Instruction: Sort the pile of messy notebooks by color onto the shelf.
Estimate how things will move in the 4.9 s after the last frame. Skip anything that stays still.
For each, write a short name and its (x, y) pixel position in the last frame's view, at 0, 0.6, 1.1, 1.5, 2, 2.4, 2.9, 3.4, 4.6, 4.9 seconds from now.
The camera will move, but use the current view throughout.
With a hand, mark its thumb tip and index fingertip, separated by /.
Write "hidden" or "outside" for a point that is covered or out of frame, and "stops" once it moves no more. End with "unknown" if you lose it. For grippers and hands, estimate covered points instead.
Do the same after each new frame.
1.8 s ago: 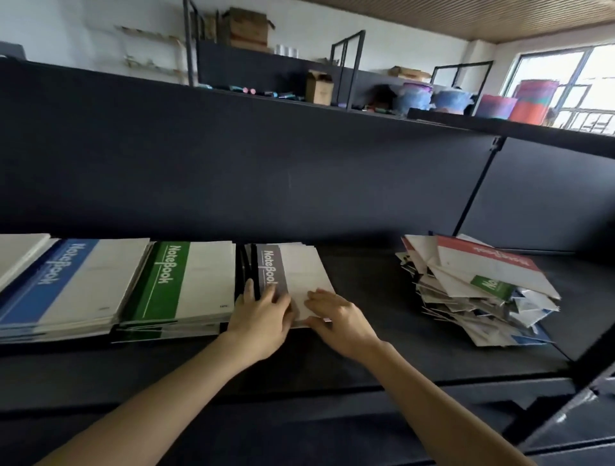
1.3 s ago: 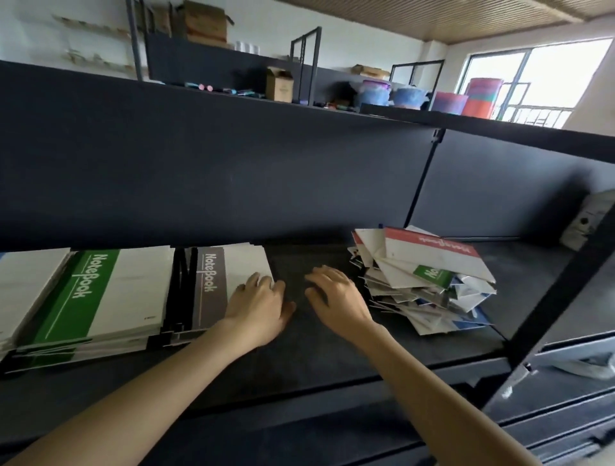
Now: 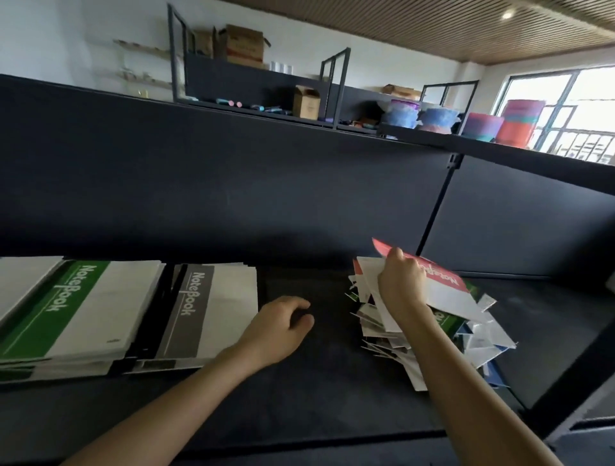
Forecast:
red and white notebook: (434, 283) (181, 266) (53, 280) outside outside outside outside stops
green and white notebook: (442, 320) (442, 320) (442, 320) (442, 320) (442, 320) (442, 320) (442, 320) (442, 320) (435, 284) (381, 284)
left hand: (313, 311)/(313, 296) (168, 278)/(181, 266) (11, 291)/(18, 254) outside outside outside outside (218, 336)/(228, 320) (381, 284)/(376, 265) (313, 274)/(347, 305)
right hand: (396, 266)/(395, 258) (226, 328)/(209, 295) (5, 359)/(30, 310) outside outside outside outside/(29, 313) (238, 352)/(258, 326) (419, 320)/(421, 313) (455, 305)/(442, 306)

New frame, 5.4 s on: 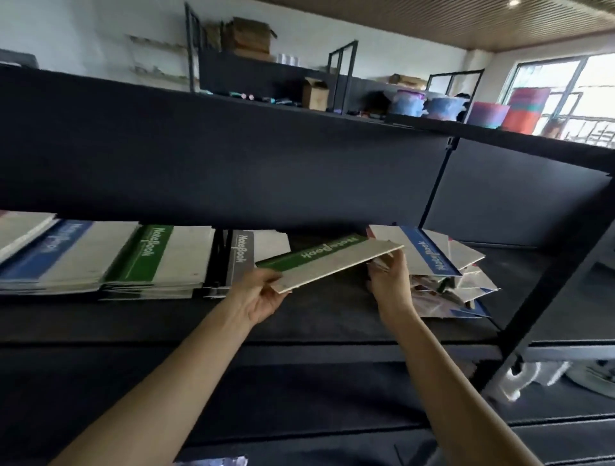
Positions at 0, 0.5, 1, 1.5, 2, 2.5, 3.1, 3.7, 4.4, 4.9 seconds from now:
green and white notebook: (329, 261) (180, 236) (167, 249) (161, 250) (174, 252) stops
blue and white notebook: (415, 250) (415, 250) (415, 250) (415, 250) (415, 250) (413, 249) (404, 230) (365, 258) (310, 248) (231, 243)
left hand: (283, 276)/(290, 271) (171, 266)/(143, 236) (113, 254)/(127, 243) (154, 272)/(160, 269) (275, 268)/(278, 258) (366, 282)/(369, 270) (347, 273)/(351, 269) (325, 249)/(334, 263) (287, 254)/(283, 248) (192, 250)/(190, 240)
right hand: (367, 265)/(377, 239) (178, 273)/(175, 254) (180, 276)/(182, 276) (184, 269)/(175, 267) (293, 267)/(296, 251) (397, 266)/(405, 266) (435, 240)/(423, 247) (433, 243)/(431, 243) (325, 255)/(331, 234) (239, 278)/(228, 245)

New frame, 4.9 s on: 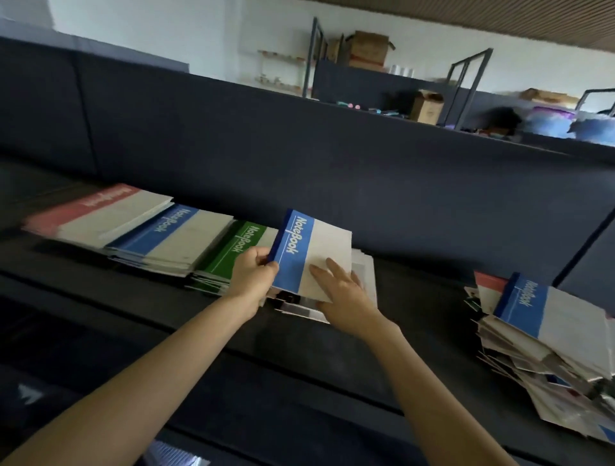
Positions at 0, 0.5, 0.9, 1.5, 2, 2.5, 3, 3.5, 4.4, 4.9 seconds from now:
blue and white notebook: (312, 256) (242, 235) (220, 241) (211, 233) (211, 233) (211, 233) (211, 233) (211, 233) (211, 233) hidden
blue and white notebook: (553, 322) (553, 322) (553, 322) (553, 322) (553, 322) (549, 316) (560, 314) (449, 270) (214, 222) (190, 232)
left hand: (275, 259)/(274, 247) (177, 229)/(192, 224) (159, 252)/(165, 233) (246, 259)/(251, 251) (409, 318)/(407, 303) (500, 350)/(506, 323) (506, 347)/(507, 333) (440, 282)/(448, 271) (178, 239)/(188, 225) (156, 249)/(166, 232)
right hand: (314, 299)/(310, 260) (214, 260)/(213, 238) (158, 256)/(179, 247) (252, 266)/(270, 253) (419, 322)/(434, 304) (518, 331)/(537, 312) (543, 319)/(540, 320) (435, 297)/(433, 284) (183, 251)/(193, 240) (164, 252)/(171, 260)

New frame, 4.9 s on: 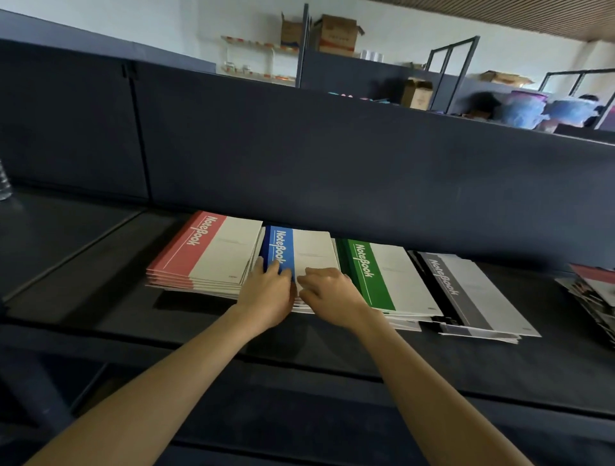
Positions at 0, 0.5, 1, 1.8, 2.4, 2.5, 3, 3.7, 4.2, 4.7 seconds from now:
red and white notebook: outside outside outside outside (604, 288) (576, 281) (423, 265) (248, 260) (236, 239) (228, 243)
left hand: (292, 286)/(288, 265) (395, 289)/(387, 276) (557, 326)/(548, 305) outside (597, 288)/(613, 277) (580, 291)/(577, 263) (435, 285)/(420, 260) (225, 280)/(228, 265) (221, 266)/(211, 234) (210, 260)/(201, 256)
right hand: (305, 289)/(308, 295) (402, 292)/(401, 276) (569, 321)/(562, 304) outside outside outside (474, 308)/(466, 297) (268, 298)/(270, 295) (225, 262)/(236, 271) (217, 268)/(215, 266)

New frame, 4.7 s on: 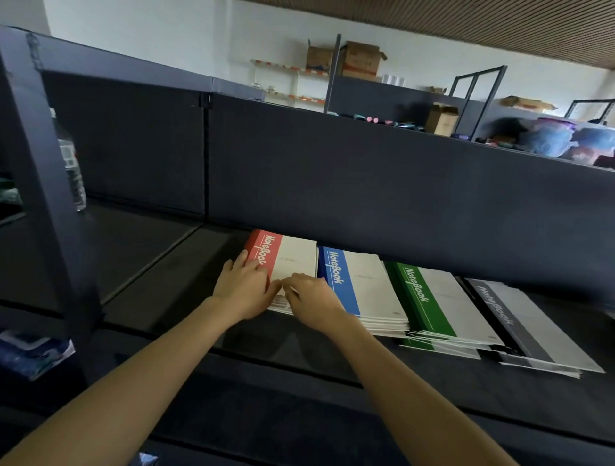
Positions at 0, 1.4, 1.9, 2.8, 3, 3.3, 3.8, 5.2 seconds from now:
red and white notebook: (283, 261) hidden hidden hidden (250, 263) (250, 263) (250, 263) hidden
red and white notebook: hidden outside outside outside (569, 287) (458, 275) (319, 253) hidden
left hand: (280, 278)/(267, 273) outside outside (572, 304)/(565, 285) (530, 297)/(524, 286) (435, 294)/(429, 272) (303, 272)/(301, 264) (544, 331)/(536, 322)
right hand: (287, 286)/(281, 284) outside outside (612, 333)/(605, 315) (554, 334)/(551, 314) (439, 316)/(443, 297) (314, 289)/(321, 279) (572, 347)/(570, 339)

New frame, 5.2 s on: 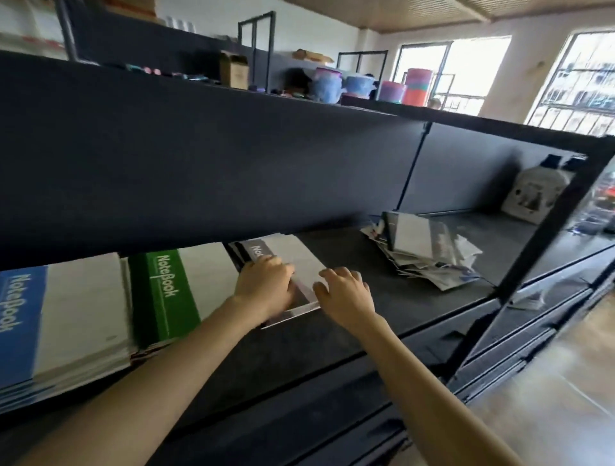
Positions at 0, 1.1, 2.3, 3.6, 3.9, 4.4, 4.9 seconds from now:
gray and white notebook: (423, 237) (419, 238) (403, 224) (329, 267) (317, 261) (301, 264) (303, 270)
left hand: (295, 276)/(292, 268) (408, 266)/(402, 245) (353, 223)/(376, 234) (327, 297)/(292, 263) (317, 287)/(303, 255) (303, 286)/(287, 259) (310, 288)/(279, 277)
right hand: (318, 282)/(321, 272) (416, 257)/(419, 248) (455, 223)/(459, 228) (351, 304)/(347, 284) (339, 298)/(336, 279) (322, 287)/(315, 270) (339, 305)/(322, 279)

